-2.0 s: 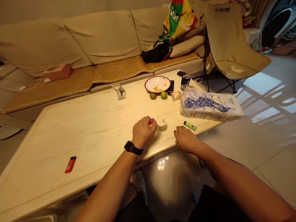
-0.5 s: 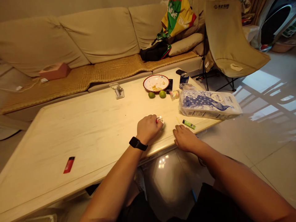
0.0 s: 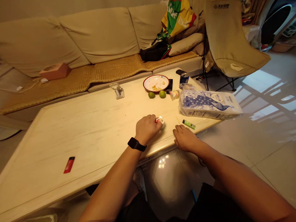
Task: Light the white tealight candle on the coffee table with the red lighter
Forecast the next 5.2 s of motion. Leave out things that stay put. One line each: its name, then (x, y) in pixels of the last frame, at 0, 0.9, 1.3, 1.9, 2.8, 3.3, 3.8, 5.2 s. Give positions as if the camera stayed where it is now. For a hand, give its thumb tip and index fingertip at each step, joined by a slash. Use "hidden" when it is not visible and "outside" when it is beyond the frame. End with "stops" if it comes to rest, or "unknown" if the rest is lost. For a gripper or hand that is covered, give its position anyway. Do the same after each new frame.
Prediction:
red lighter: (156, 120) (144, 123) (144, 123) (145, 123) (154, 121) (157, 120) (158, 121) (144, 121)
left hand: (159, 121)/(155, 123) (148, 122)/(144, 127) (148, 123)/(145, 127) (149, 123)/(146, 127) (156, 121)/(153, 124) (159, 121)/(156, 122) (159, 121)/(156, 122) (148, 118)/(146, 125)

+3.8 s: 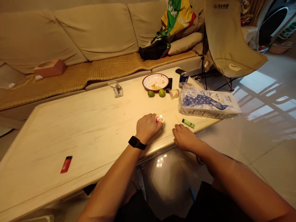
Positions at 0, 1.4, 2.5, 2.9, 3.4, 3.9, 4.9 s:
red lighter: (157, 120) (143, 120) (144, 119) (150, 121) (151, 122) (154, 121) (144, 119)
left hand: (159, 120)/(155, 121) (148, 117)/(145, 124) (148, 118)/(145, 123) (154, 121)/(149, 124) (154, 122)/(150, 125) (157, 121)/(153, 123) (148, 117)/(146, 123)

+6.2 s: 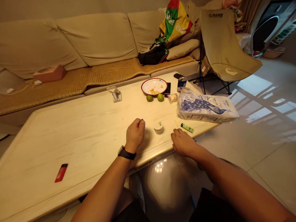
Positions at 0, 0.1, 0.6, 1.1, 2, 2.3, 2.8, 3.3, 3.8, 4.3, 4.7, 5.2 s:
red lighter: (139, 123) (140, 122) (141, 124) (149, 125) (156, 125) (152, 125) (139, 120) (140, 120) (139, 120) (142, 122) (147, 125) (152, 125)
left hand: (143, 121)/(141, 128) (143, 121)/(141, 128) (146, 122)/(144, 128) (153, 125)/(148, 129) (158, 125)/(154, 127) (156, 126)/(151, 128) (138, 120)/(141, 126) (138, 120)/(140, 126) (139, 120)/(140, 127) (145, 121)/(143, 128) (151, 124)/(148, 129) (155, 125)/(152, 128)

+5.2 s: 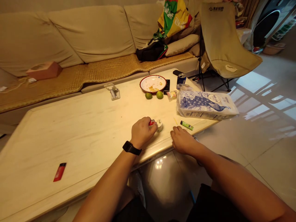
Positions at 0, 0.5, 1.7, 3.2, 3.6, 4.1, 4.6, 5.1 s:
red lighter: (151, 123) (154, 123) (140, 121) (143, 123) (147, 122) (153, 123) (155, 123) (144, 121)
left hand: (155, 123)/(151, 126) (156, 124)/(152, 126) (145, 119)/(142, 126) (147, 121)/(144, 127) (151, 122)/(147, 127) (155, 123)/(152, 125) (157, 123)/(153, 125) (148, 119)/(146, 124)

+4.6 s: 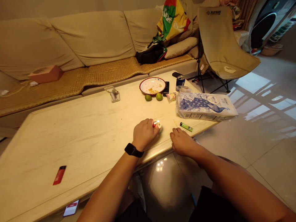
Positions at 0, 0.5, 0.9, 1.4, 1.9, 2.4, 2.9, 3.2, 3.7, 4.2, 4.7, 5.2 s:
red lighter: (154, 125) (144, 123) (137, 119) (137, 120) (138, 119) (138, 122) (153, 124) (155, 125) (155, 125) (142, 122) (138, 121) (147, 122)
left hand: (157, 125)/(153, 127) (147, 121)/(146, 126) (134, 118)/(138, 126) (135, 118)/(139, 126) (137, 119)/(139, 126) (141, 120)/(141, 127) (155, 125)/(152, 127) (157, 125)/(153, 127) (157, 125)/(153, 127) (145, 120)/(144, 126) (142, 118)/(140, 125) (150, 122)/(147, 126)

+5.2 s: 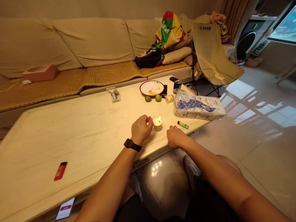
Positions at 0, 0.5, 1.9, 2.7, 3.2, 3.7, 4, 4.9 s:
red lighter: (148, 120) (148, 123) (152, 122) (150, 124) (152, 123) stops
left hand: (151, 120)/(148, 124) (151, 123)/(148, 126) (155, 123)/(151, 125) (153, 124)/(148, 127) (154, 123)/(151, 126) stops

